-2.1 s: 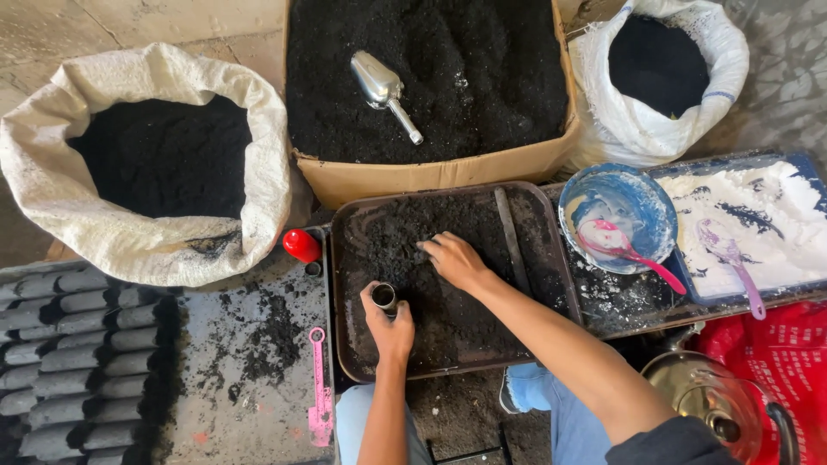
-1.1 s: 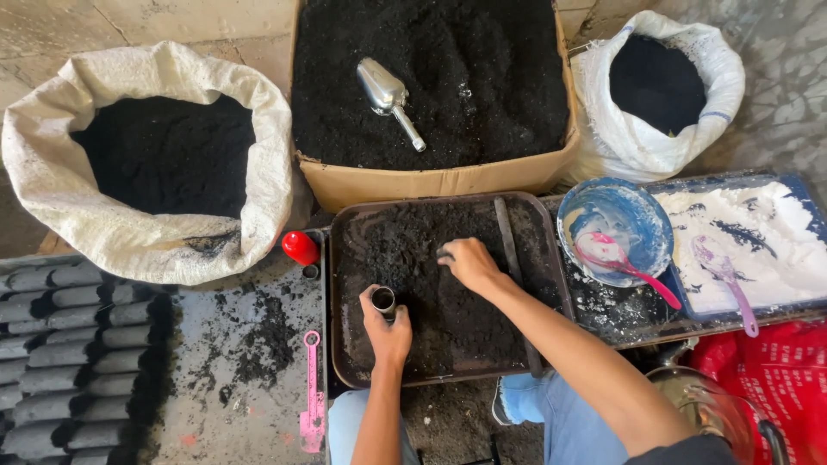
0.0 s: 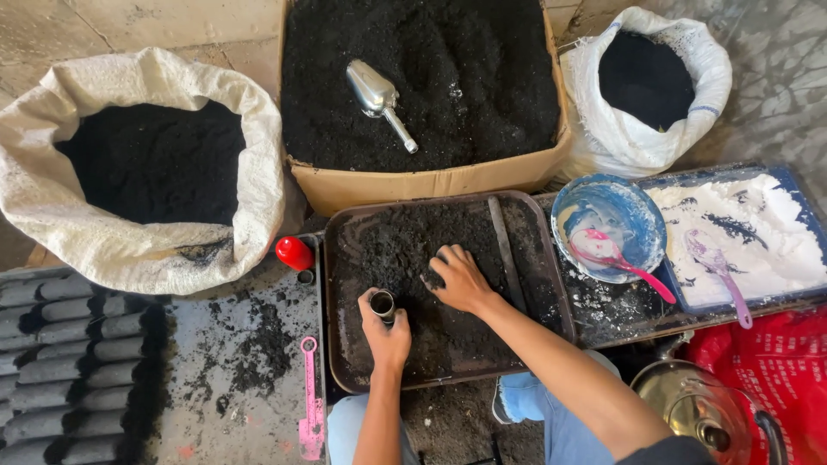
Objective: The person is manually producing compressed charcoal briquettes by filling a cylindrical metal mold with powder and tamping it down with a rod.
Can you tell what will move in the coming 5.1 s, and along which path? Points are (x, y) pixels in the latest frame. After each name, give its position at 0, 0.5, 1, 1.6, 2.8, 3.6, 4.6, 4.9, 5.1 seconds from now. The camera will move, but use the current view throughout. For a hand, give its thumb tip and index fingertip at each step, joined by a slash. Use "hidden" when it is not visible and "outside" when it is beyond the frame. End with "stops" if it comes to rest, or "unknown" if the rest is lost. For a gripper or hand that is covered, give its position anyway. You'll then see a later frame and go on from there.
cylindrical metal mold: (382, 305) (383, 301) (419, 298) (447, 302) (452, 282) (452, 291) (448, 286) stops
left hand: (398, 313)/(381, 293) (401, 313)/(383, 291) (435, 300)/(423, 287) (452, 300)/(448, 287) (453, 328)/(460, 278) (465, 298)/(451, 281) (461, 293)/(448, 282) (456, 293)/(441, 277) (453, 294)/(439, 277)
right hand: (432, 286)/(436, 270) (416, 288)/(420, 272) (455, 233)/(458, 254) (481, 215)/(459, 231) (518, 221)/(494, 239) (458, 235)/(454, 249) (458, 279)/(452, 273) (463, 279)/(459, 268) (461, 322)/(462, 290)

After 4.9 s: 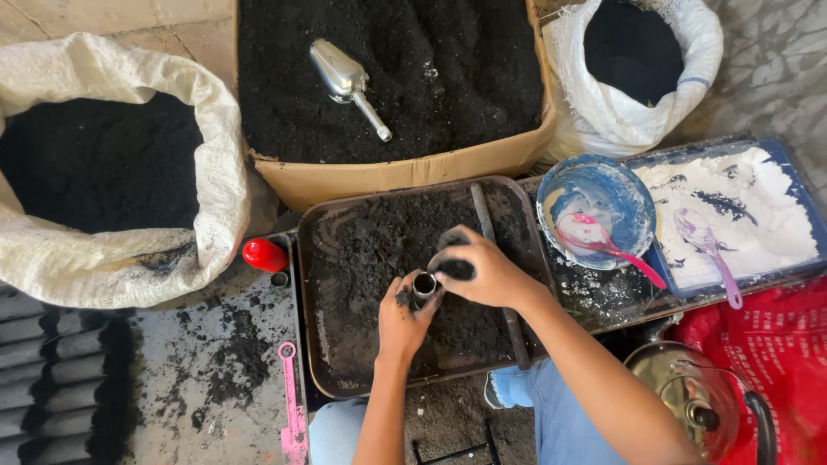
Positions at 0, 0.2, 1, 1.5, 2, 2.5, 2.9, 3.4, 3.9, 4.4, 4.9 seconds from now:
cylindrical metal mold: (424, 284) (423, 287) (364, 294) (361, 300) (376, 308) (396, 314) (397, 312) (392, 321) (396, 317) stops
left hand: (437, 290)/(421, 273) (434, 291)/(418, 274) (389, 291)/(367, 279) (383, 297)/(363, 286) (401, 309)/(382, 295) (412, 321)/(402, 300) (415, 317)/(405, 295) (405, 322)/(400, 301) stops
right hand: (441, 278)/(438, 265) (443, 320)/(443, 286) (396, 347)/(392, 301) (405, 292)/(401, 289) (412, 290)/(394, 268) (417, 296)/(414, 296) (402, 293)/(395, 281) (407, 324)/(396, 321) (406, 322)/(393, 316) (449, 334)/(445, 332) (415, 305)/(403, 292)

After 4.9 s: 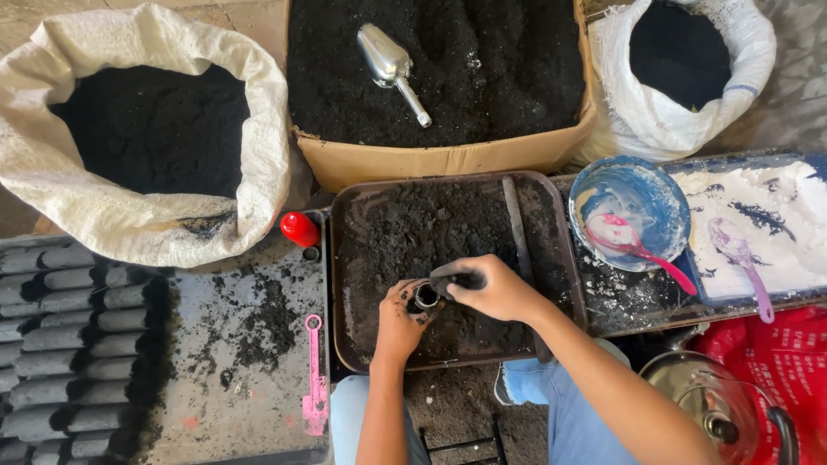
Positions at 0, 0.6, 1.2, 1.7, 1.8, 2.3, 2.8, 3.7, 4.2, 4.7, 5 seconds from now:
right hand: (446, 287)/(435, 275) (439, 305)/(432, 302) (461, 290)/(465, 260) (464, 246)/(471, 268) (470, 232)/(467, 260) (455, 239)/(446, 243) (429, 283)/(417, 267) (451, 296)/(446, 269) (446, 295)/(447, 293) (438, 298)/(421, 290) (440, 296)/(424, 288)

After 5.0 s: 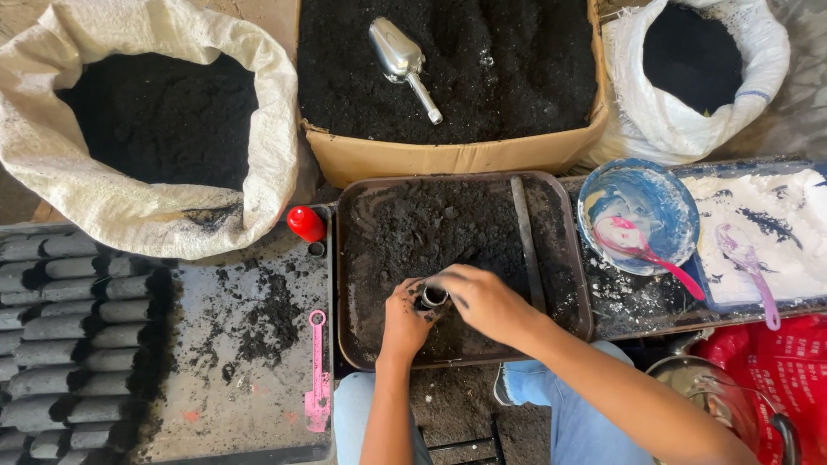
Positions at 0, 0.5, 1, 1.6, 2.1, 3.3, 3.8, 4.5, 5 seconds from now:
long dark tamping rod: (531, 265) (531, 265) (531, 265) (531, 265) (531, 265) (531, 265) (533, 269) (567, 206) (594, 240)
right hand: (448, 294)/(432, 286) (447, 310)/(445, 307) (457, 297)/(437, 287) (497, 281)/(509, 263) (455, 316)/(454, 310) (509, 245)/(530, 235) (521, 227)/(532, 233) (566, 181)/(554, 186) (554, 223)/(553, 251)

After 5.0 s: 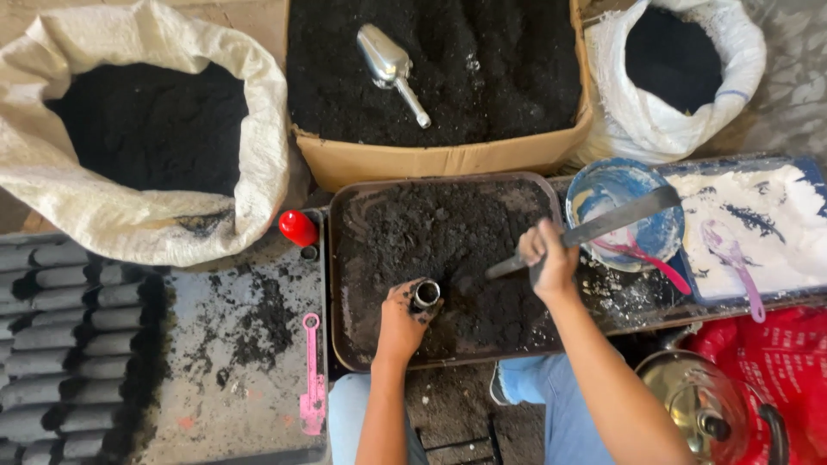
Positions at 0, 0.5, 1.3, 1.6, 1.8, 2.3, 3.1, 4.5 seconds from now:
long dark tamping rod: (579, 235) (558, 242) (453, 280) (435, 292) (437, 289) (469, 300) (462, 275) (471, 279)
right hand: (541, 220)/(541, 247) (486, 244)/(507, 278) (407, 269)/(451, 310) (395, 281)/(435, 317) (394, 276)/(431, 311) (420, 279)/(457, 324) (421, 252)/(453, 297) (434, 258)/(464, 300)

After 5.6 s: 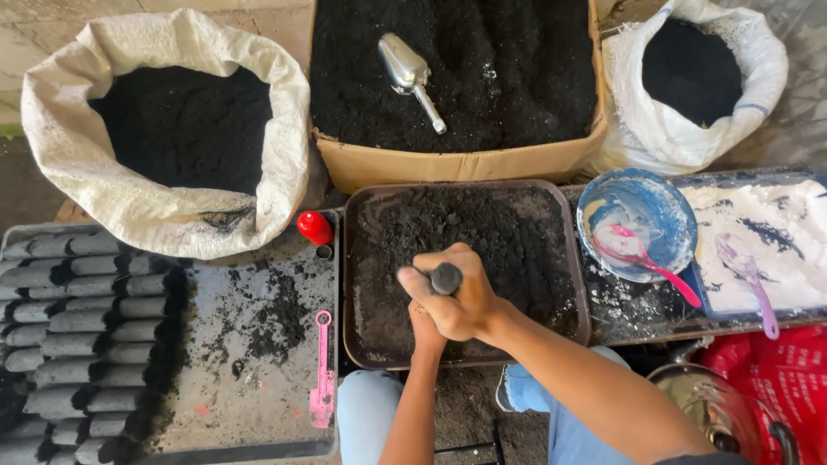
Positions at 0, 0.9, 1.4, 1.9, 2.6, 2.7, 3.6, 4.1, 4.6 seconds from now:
long dark tamping rod: (443, 282) (460, 296) (481, 280) (469, 273) (456, 279) (444, 270) (463, 307) (479, 285) (472, 273)
left hand: (405, 300)/(424, 306) (433, 294)/(432, 299) (446, 296)/(441, 296) (447, 296)/(440, 294) (440, 304)/(442, 291) (440, 306)/(441, 294) (445, 297)/(441, 298) stops
right hand: (405, 264)/(440, 305) (421, 278)/(450, 316) (451, 276)/(468, 309) (435, 250)/(457, 293) (417, 264)/(446, 306) (408, 257)/(435, 296) (425, 292)/(448, 319) (446, 259)/(482, 303) (432, 249)/(465, 297)

